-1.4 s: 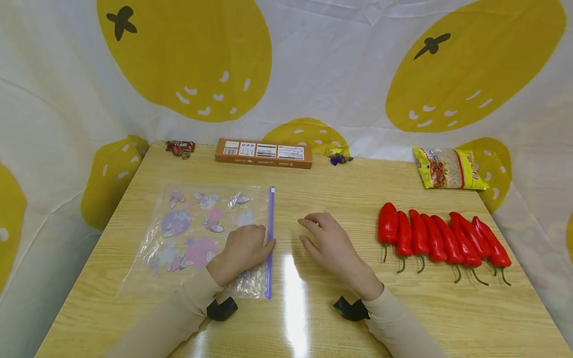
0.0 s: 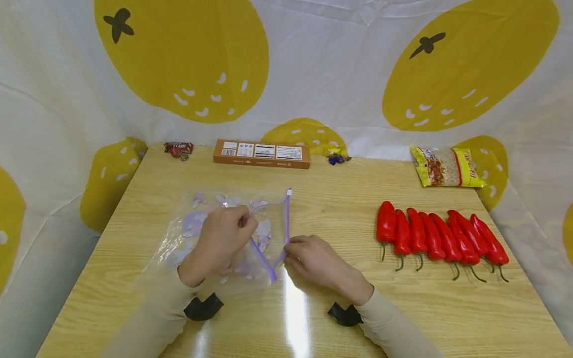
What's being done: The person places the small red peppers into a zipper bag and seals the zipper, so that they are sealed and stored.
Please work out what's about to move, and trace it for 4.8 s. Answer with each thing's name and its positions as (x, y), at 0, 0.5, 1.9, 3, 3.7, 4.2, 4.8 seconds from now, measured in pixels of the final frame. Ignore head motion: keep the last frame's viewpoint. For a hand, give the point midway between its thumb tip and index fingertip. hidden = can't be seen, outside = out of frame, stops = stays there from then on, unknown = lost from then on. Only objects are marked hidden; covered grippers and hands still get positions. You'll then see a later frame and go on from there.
plump red pepper: (386, 222) (386, 222) (381, 217) (269, 240) (217, 229) (219, 223) (219, 223)
left hand: (242, 227) (240, 225) (248, 229) (259, 237) (261, 238) (258, 237) (257, 236)
right hand: (283, 258) (285, 256) (395, 255) (296, 247) (272, 241) (302, 233) (406, 240)

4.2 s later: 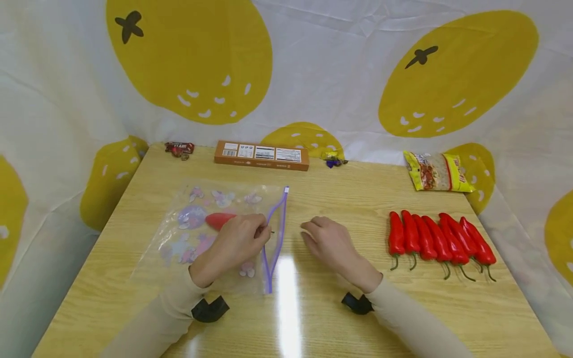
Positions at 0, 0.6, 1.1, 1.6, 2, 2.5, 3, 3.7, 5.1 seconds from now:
red pepper: (397, 234) (395, 230) (382, 225) (300, 234) (275, 241) (269, 244) stops
red pepper: (411, 232) (411, 232) (411, 232) (411, 232) (411, 232) (411, 232) (411, 232) (406, 225) (295, 228)
right hand: (303, 232) (401, 240) (389, 234) (317, 241) (282, 244) (269, 249) (338, 224) (408, 237) (310, 233)

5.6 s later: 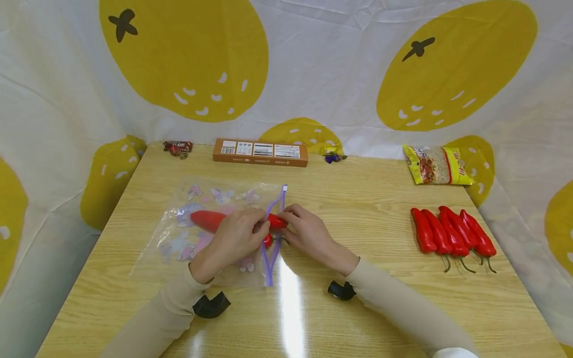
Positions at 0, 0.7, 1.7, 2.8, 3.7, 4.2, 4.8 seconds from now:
red pepper: (273, 222) (270, 226) (237, 208) stops
red pepper: (424, 231) (424, 231) (420, 221) (375, 218) (285, 232) (273, 230) (269, 232)
right hand: (276, 225) (272, 227) (429, 228) (387, 222) (299, 239) (270, 233) (266, 234)

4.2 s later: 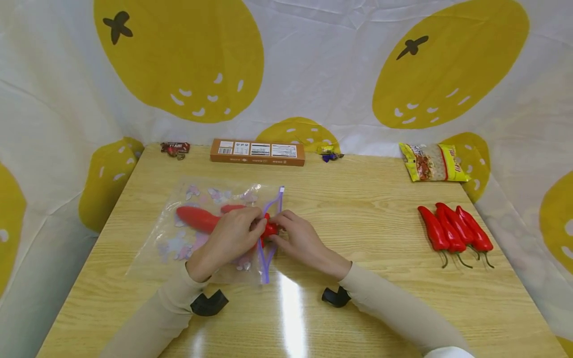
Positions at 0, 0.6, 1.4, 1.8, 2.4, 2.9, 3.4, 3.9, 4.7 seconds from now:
red pepper: (269, 229) (266, 231) (215, 218) stops
red pepper: (434, 229) (434, 229) (424, 214) (426, 220) (387, 205) (299, 232) (276, 239) (266, 240) (262, 241)
right hand: (268, 232) (264, 233) (428, 214) (435, 234) (396, 210) (316, 237) (291, 244) (266, 242) (326, 220)

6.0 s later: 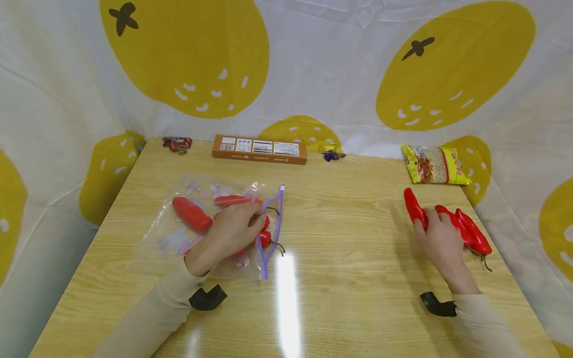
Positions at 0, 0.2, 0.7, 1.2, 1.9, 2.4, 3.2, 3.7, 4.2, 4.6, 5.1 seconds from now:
red pepper: (415, 210) (369, 210) (300, 234) (275, 231) (266, 228) (265, 222) stops
red pepper: (455, 223) (455, 223) (455, 223) (455, 223) (455, 223) (455, 223) (448, 218) (447, 222) (394, 204) (312, 223) (279, 234)
right hand: (423, 218) (375, 216) (313, 238) (288, 235) (264, 232) (286, 226) (462, 228) (463, 239) (410, 208) (332, 228) (294, 236)

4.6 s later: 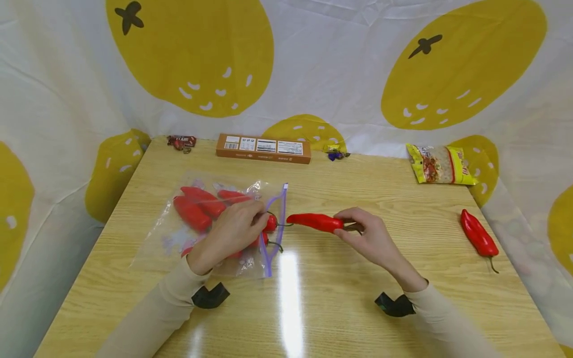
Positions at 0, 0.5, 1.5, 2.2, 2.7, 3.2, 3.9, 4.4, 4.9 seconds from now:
red pepper: (316, 222) (283, 233) (267, 238) (261, 247) stops
red pepper: (479, 234) (479, 234) (479, 234) (479, 234) (471, 226) (449, 214) (316, 225) (283, 234) (273, 232)
right hand: (336, 227) (298, 236) (267, 238) (448, 213) (485, 244) (461, 222) (337, 226) (299, 236) (279, 234)

